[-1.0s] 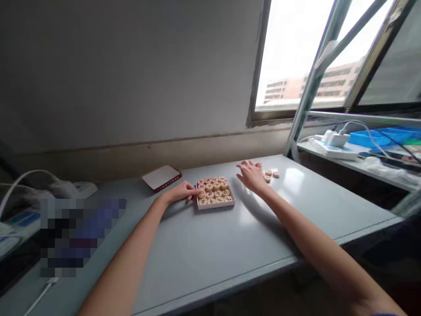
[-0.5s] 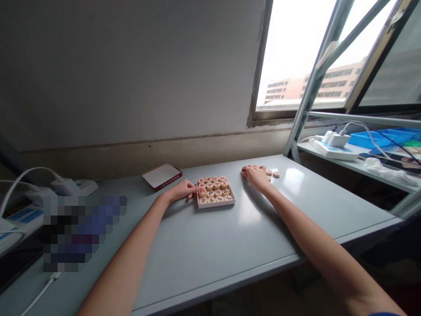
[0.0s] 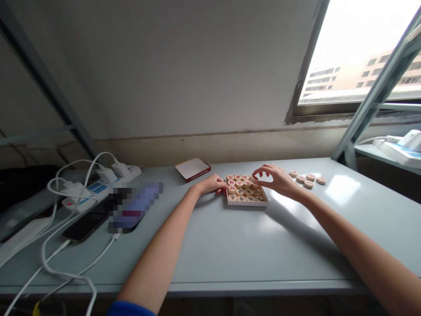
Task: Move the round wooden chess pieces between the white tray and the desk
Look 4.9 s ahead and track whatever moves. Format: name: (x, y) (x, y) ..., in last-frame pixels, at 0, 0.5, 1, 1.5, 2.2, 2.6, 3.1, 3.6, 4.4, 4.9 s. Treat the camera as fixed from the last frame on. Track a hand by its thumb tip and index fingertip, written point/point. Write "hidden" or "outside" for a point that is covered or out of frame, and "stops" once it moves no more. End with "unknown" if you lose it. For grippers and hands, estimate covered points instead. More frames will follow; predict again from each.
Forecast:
round wooden chess piece: (254, 180) (245, 186) (241, 188) stops
round wooden chess piece: hidden (287, 177) (287, 177) (286, 178) (254, 183) (251, 186) stops
round wooden chess piece: (293, 174) (293, 174) (293, 174) (293, 174) (293, 174) (293, 174) (293, 174) (293, 174) (294, 174) (261, 181)
right hand: (254, 181)/(255, 178) (246, 189)/(247, 186) (242, 191)/(243, 185) (283, 174)/(282, 173) (254, 187)/(251, 184) (253, 192)/(250, 184) (255, 191)/(256, 190) (254, 185)/(248, 184) (293, 174)/(291, 173) (263, 186)/(260, 180)

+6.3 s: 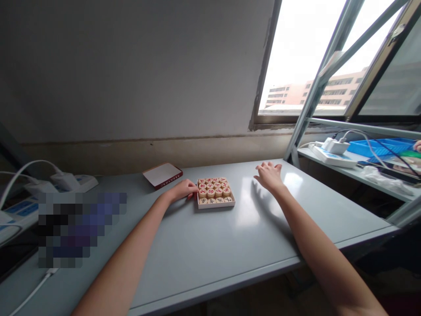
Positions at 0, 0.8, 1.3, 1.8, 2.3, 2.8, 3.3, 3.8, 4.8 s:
round wooden chess piece: (244, 182) (203, 192) (203, 196) stops
round wooden chess piece: (266, 182) (266, 182) (266, 182) (266, 182) (266, 182) (262, 184) (220, 190) (211, 197) (211, 199)
round wooden chess piece: (268, 176) (268, 176) (268, 176) (268, 176) (268, 176) (268, 176) (268, 176) (268, 176) (259, 178)
right hand: (255, 174)/(255, 173) (205, 197)/(205, 192) (205, 201)/(203, 195) (207, 196)/(205, 194) (210, 199)/(206, 196) (261, 180)/(261, 176) (220, 189)/(221, 187) (213, 203)/(213, 198) (244, 175)/(243, 173)

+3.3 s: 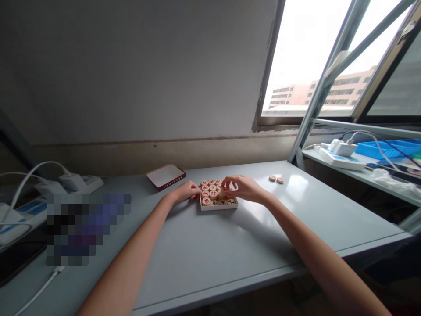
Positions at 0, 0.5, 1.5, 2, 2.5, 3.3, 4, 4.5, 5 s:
round wooden chess piece: (223, 192) (214, 199) stops
round wooden chess piece: (272, 178) (272, 178) (262, 180) (259, 180) (223, 196) (223, 198) stops
round wooden chess piece: (280, 180) (280, 180) (280, 180) (280, 180) (280, 180) (280, 180) (280, 180) (275, 181) (234, 192)
right hand: (223, 191)/(224, 188) (215, 205)/(216, 200) (247, 177)/(246, 175) (260, 179)/(261, 181) (228, 198)/(224, 192) (226, 202)/(224, 198) (230, 196)/(233, 193) (276, 179)/(274, 177) (237, 195)/(234, 190)

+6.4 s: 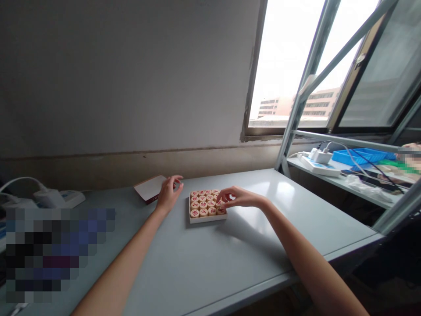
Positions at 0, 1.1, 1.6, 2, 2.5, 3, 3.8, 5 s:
red and white box lid: (151, 189) (214, 198) (205, 204) (203, 204) (208, 186) (160, 164) (157, 189) (157, 189)
left hand: (183, 183)/(183, 181) (198, 188)/(197, 178) (194, 199)/(196, 189) (201, 196)/(196, 190) (195, 181)/(186, 168) (166, 173)/(164, 164) (183, 192)/(190, 193) (189, 191)/(193, 193)
right hand: (221, 207)/(218, 203) (220, 184)/(215, 180) (212, 194)/(209, 186) (203, 199)/(208, 185) (224, 176)/(222, 157) (224, 182)/(218, 174) (219, 183)/(214, 184) (214, 190)/(211, 188)

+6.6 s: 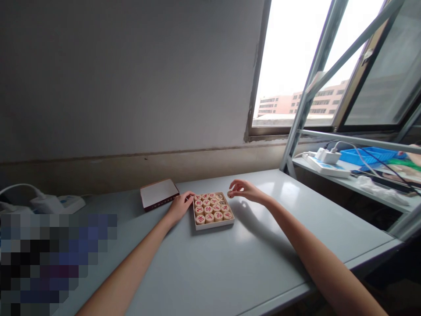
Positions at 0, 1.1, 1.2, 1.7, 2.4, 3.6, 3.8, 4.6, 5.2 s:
round wooden chess piece: (225, 207) (238, 203) (238, 201) hidden hidden (264, 196) stops
round wooden chess piece: (227, 214) (227, 214) (227, 214) (227, 215) hidden (269, 201) stops
round wooden chess piece: (232, 193) (262, 191) stops
round wooden chess piece: (212, 197) (212, 197) (212, 197) (212, 197) (212, 197) (215, 200) (220, 198) (251, 186) (251, 186)
round wooden chess piece: (214, 202) (214, 202) (214, 202) (214, 202) (214, 202) (214, 202) (214, 202) (216, 205) (249, 190)
right hand: (229, 197)/(231, 194) (236, 205)/(243, 200) (238, 202)/(246, 197) (227, 221)/(226, 215) (228, 193)/(231, 183) (217, 200)/(210, 198) (219, 197)/(218, 195) (219, 209)/(213, 205) (245, 191)/(243, 190)

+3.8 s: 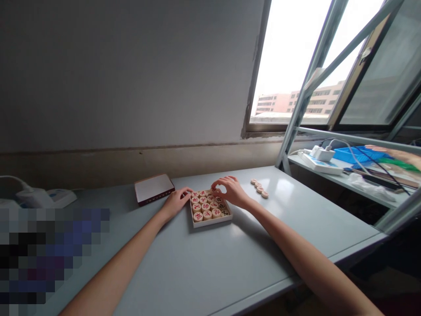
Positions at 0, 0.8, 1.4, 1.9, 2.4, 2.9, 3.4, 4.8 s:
round wooden chess piece: (214, 205) (214, 205) (214, 205) (212, 206) (249, 188) stops
round wooden chess piece: (216, 212) (216, 212) (216, 212) (216, 212) (216, 212) (215, 212) hidden (255, 193)
round wooden chess piece: (216, 191) (247, 181) stops
round wooden chess piece: (212, 199) (212, 199) (245, 185) (249, 184) stops
right hand: (215, 191)/(214, 189) (214, 202)/(208, 199) (241, 185)/(239, 184) (216, 209)/(206, 207) (245, 190)/(242, 185) (219, 214)/(214, 209) (241, 195)/(234, 189) (204, 196)/(201, 189)

